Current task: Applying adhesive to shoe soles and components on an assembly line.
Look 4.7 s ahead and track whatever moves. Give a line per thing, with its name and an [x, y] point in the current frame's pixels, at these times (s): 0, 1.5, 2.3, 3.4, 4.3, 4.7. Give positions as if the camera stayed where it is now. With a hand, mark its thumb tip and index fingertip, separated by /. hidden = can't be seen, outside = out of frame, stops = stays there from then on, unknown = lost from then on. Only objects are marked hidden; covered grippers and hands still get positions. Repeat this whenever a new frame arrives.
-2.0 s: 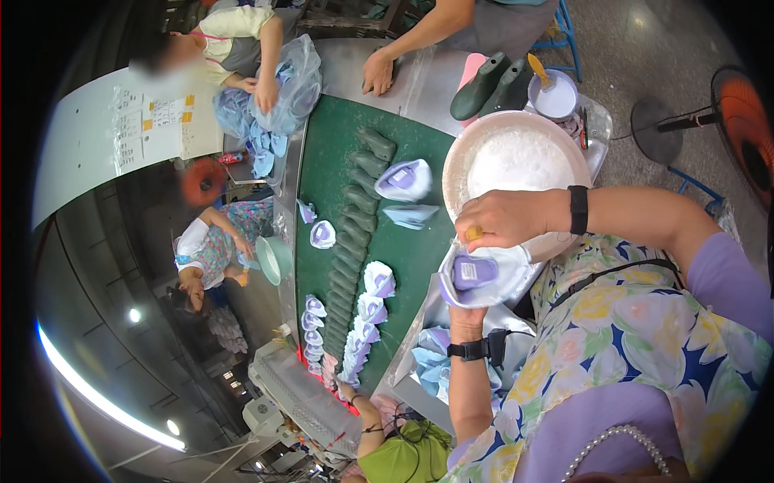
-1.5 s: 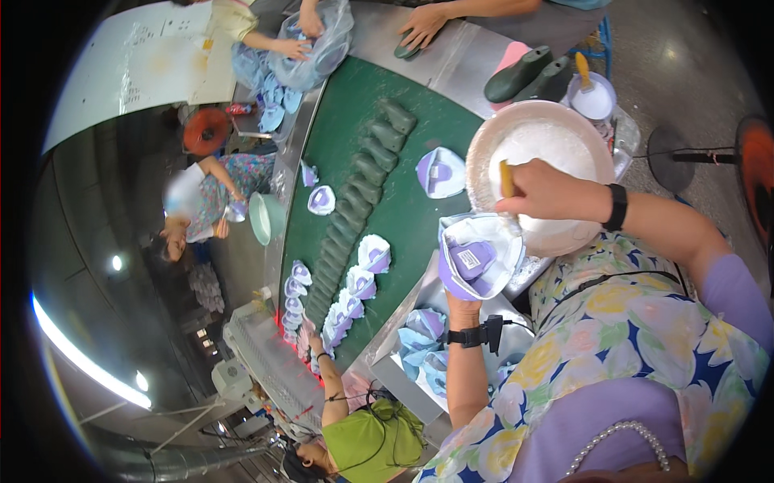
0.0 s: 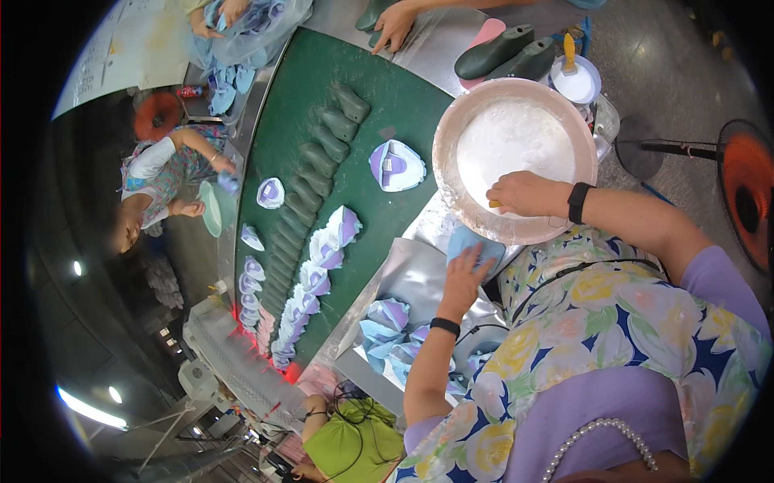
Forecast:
yellow-handled glue brush: [496, 203] [512, 159] [508, 227] [514, 160] [520, 145] [553, 146]
blue and purple shoe upper: [474, 249] [459, 207] [509, 248] [501, 216] [454, 209] [362, 211]
left hand: [478, 275]/[487, 261] [429, 221]/[414, 203] [482, 221]/[496, 215] [475, 212]/[494, 209] [425, 204]/[421, 186] [370, 223]/[359, 218]
right hand: [500, 210]/[499, 202] [503, 164]/[512, 168] [519, 216]/[510, 213] [521, 181]/[523, 173] [520, 160]/[521, 152] [548, 149]/[550, 147]

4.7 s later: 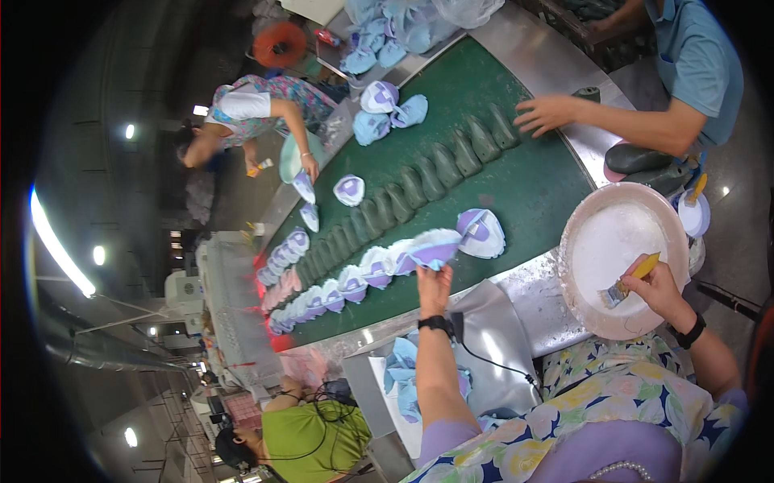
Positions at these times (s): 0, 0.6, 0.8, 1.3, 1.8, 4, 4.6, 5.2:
yellow-handled glue brush: [630, 279] [628, 270] [630, 260] [627, 269] [656, 237] [636, 263] [651, 255] [657, 269]
blue and purple shoe upper: [480, 233] [479, 223] [521, 297] [533, 309] [604, 288] [585, 315] [589, 302] [445, 243]
left hand: [435, 263]/[426, 253] [477, 237]/[462, 228] [507, 329]/[510, 310] [522, 317]/[535, 297] [577, 257]/[581, 243] [570, 287]/[578, 282] [569, 270]/[576, 262] [458, 268]/[454, 259]
right hand: [625, 281]/[627, 279] [622, 275]/[627, 271] [624, 266]/[628, 265] [623, 285]/[626, 276] [649, 254]/[650, 246] [633, 279]/[636, 274] [642, 275]/[643, 265] [654, 267]/[657, 266]

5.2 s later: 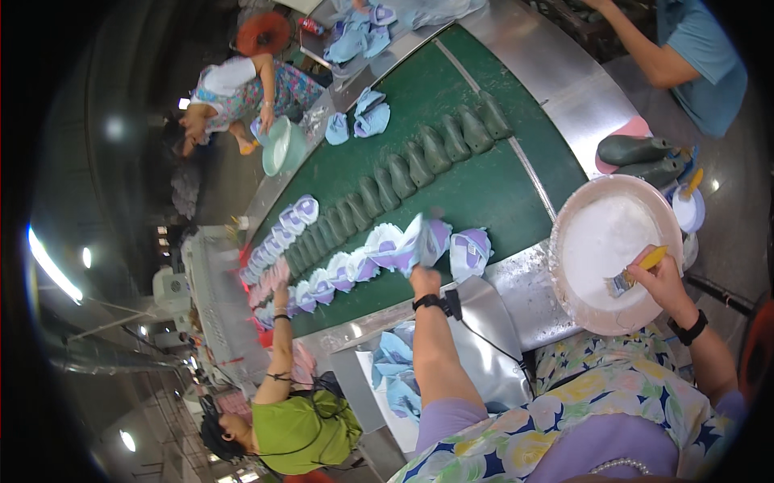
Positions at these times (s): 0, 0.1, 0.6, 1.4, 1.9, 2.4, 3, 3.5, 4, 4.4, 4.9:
yellow-handled glue brush: [636, 272] [636, 268] [631, 268] [634, 253] [606, 277] [645, 232] [641, 255] [623, 277] [641, 241] [650, 245] [649, 251]
blue and purple shoe upper: [417, 243] [445, 228] [422, 225] stops
blue and purple shoe upper: [438, 237] [438, 237] [438, 237] [488, 277] [515, 311] [565, 280] [556, 261] [592, 300] [592, 297] [494, 234] [444, 192]
left hand: [431, 267]/[427, 259] [453, 253]/[452, 242] [421, 246]/[409, 238] [471, 295]/[465, 275] [503, 315]/[508, 296] [558, 280]/[540, 244] [533, 264]/[521, 240] [570, 285]/[588, 286] [557, 272]/[559, 255] [476, 247]/[468, 234] [454, 211]/[447, 203]
right hand: [632, 270]/[636, 268] [633, 266]/[637, 265] [626, 269]/[630, 268] [629, 257]/[633, 255] [607, 284]/[611, 277] [638, 255]/[640, 246] [636, 263]/[634, 262] [618, 292]/[620, 279] [633, 264]/[638, 255] [642, 246]/[644, 251] [643, 253]/[647, 253]

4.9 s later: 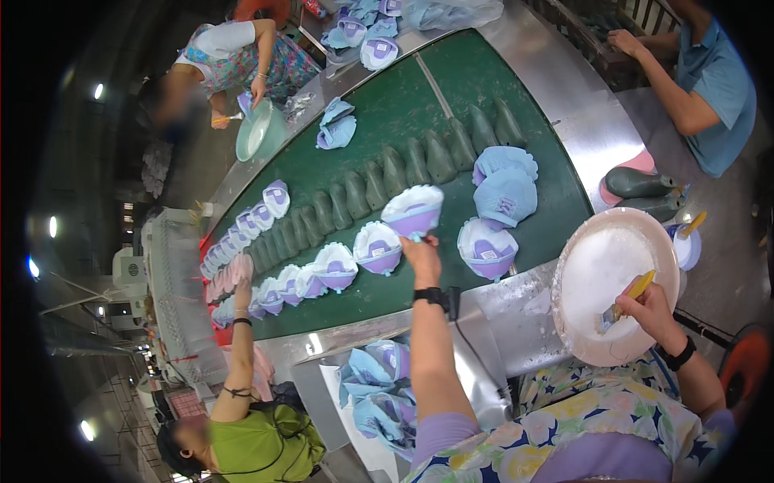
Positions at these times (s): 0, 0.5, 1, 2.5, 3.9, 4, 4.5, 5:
yellow-handled glue brush: [628, 299] [622, 295] [597, 305] [656, 307] [647, 298] [644, 296] [645, 288] [649, 286]
blue and purple shoe upper: [412, 211] [410, 227] [410, 227] [410, 227] [410, 227] [410, 227] [410, 227] [401, 226]
blue and purple shoe upper: [487, 248] [494, 246] [523, 310] [601, 340] [418, 241] [430, 245] [458, 190] [449, 211]
left hand: [420, 230]/[414, 221] [479, 252]/[460, 249] [500, 339]/[510, 322] [538, 303]/[550, 295] [412, 262]/[413, 251] [430, 248]/[432, 238] [453, 208]/[451, 201] [440, 238]/[420, 228]
right hand: [621, 302]/[624, 301] [616, 296]/[619, 295] [592, 314]/[597, 307] [648, 324]/[648, 312] [644, 295]/[644, 296] [642, 294]/[643, 295] [643, 287]/[644, 287] [646, 287]/[648, 286]

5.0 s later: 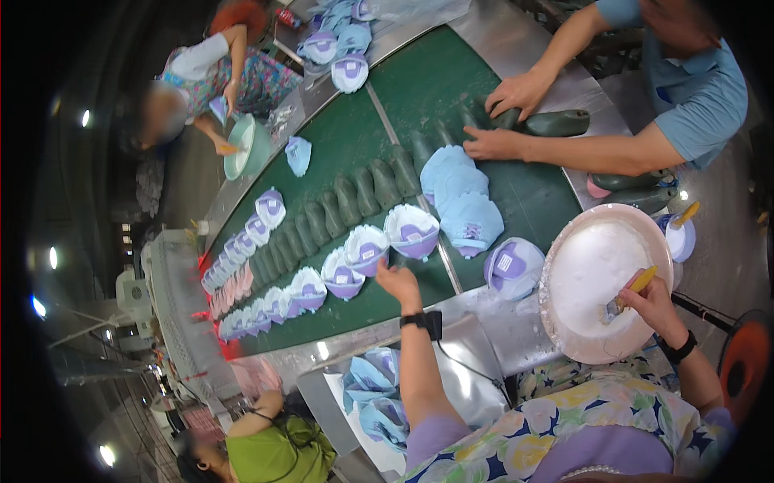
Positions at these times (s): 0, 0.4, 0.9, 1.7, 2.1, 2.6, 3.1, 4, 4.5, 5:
yellow-handled glue brush: [629, 293] [639, 298] [645, 291] [640, 297] [627, 289] [612, 310] [641, 306] [649, 270] [626, 259] [634, 277]
blue and purple shoe upper: [366, 249] [337, 287] stops
stack of light blue shoe uppers: [461, 199] [463, 199] [402, 291] [396, 368] stops
left hand: [410, 254]/[390, 246] [479, 214]/[446, 177] [410, 305]/[367, 270] [423, 341]/[423, 341] [531, 478]/[519, 469] [655, 413]/[631, 419] [631, 398]/[623, 396] [568, 385]/[562, 382] [564, 388]/[561, 386] [520, 393]/[516, 388]
right hand: [625, 294]/[627, 293] [632, 297]/[634, 296] [640, 293]/[643, 291] [638, 292]/[640, 291] [623, 292]/[623, 286] [607, 318]/[608, 312] [638, 312]/[640, 305] [645, 274]/[648, 269] [624, 262]/[627, 259] [632, 282]/[634, 278]

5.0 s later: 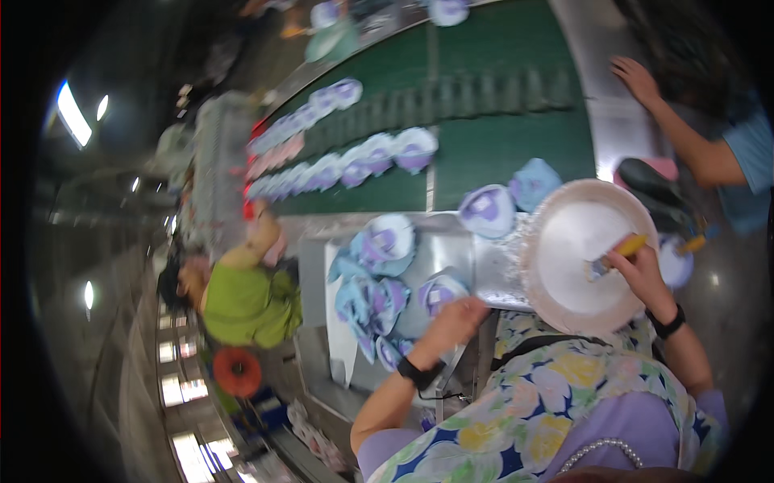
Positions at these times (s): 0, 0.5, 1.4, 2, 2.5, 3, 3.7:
yellow-handled glue brush: [617, 255] [618, 280] [602, 249] [606, 249] [607, 257] [569, 269] [582, 251]
blue and purple shoe upper: [487, 210] [480, 199] [485, 254] [532, 233] [521, 247] [530, 268] [518, 257]
left hand: [482, 305]/[481, 302] [465, 213]/[463, 197] [463, 235]/[468, 215] [511, 233]/[506, 209] [505, 224]/[516, 221] [523, 246]/[539, 255] [498, 230]/[506, 212]
right hand: [613, 257]/[616, 256] [613, 279]/[618, 277] [592, 262]/[600, 257] [595, 257]/[599, 253] [593, 267]/[599, 256] [559, 284]/[565, 269] [571, 266]/[578, 258]

